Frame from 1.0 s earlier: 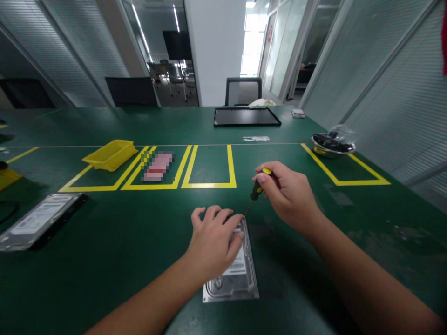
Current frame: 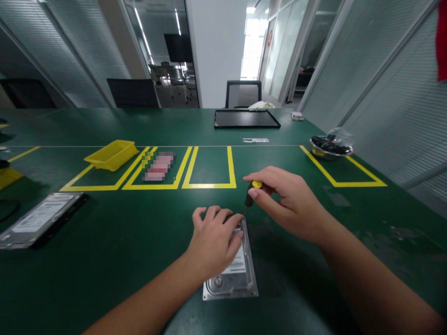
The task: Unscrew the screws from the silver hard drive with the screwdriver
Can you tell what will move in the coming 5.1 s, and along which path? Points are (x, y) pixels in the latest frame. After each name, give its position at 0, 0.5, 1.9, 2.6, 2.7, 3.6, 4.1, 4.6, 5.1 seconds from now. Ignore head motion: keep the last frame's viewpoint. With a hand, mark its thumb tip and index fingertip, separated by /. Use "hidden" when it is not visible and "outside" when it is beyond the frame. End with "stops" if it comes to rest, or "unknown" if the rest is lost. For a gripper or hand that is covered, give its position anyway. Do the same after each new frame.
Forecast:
left hand: (241, 230)/(244, 219) (242, 231)/(242, 219) (246, 236)/(239, 218) stops
right hand: (253, 191)/(244, 183) (258, 196)/(246, 189) (261, 189)/(248, 180) stops

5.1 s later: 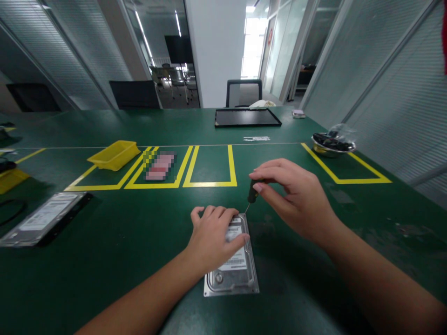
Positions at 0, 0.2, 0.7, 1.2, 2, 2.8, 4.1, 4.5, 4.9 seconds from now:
right hand: (261, 184)/(251, 180) (262, 185)/(250, 178) (266, 185)/(245, 176) (258, 188)/(246, 173) (255, 187)/(249, 170) (258, 185)/(250, 172) (261, 186)/(246, 176) (262, 187)/(247, 177) (259, 184)/(253, 178)

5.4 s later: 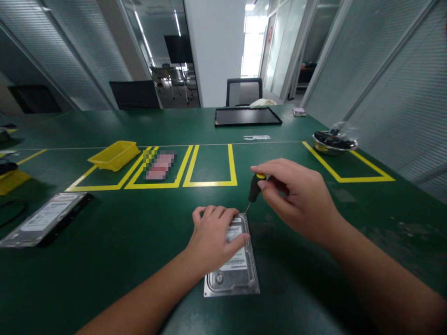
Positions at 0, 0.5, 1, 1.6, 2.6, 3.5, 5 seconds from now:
black and yellow screwdriver: (254, 191) (254, 193) (253, 194) (250, 199) (252, 203) (257, 198) (254, 198)
right hand: (265, 183)/(251, 174) (259, 185)/(254, 183) (260, 185)/(252, 180) (259, 189)/(249, 184) (261, 192)/(251, 185) (263, 186)/(258, 181) (265, 187)/(251, 176)

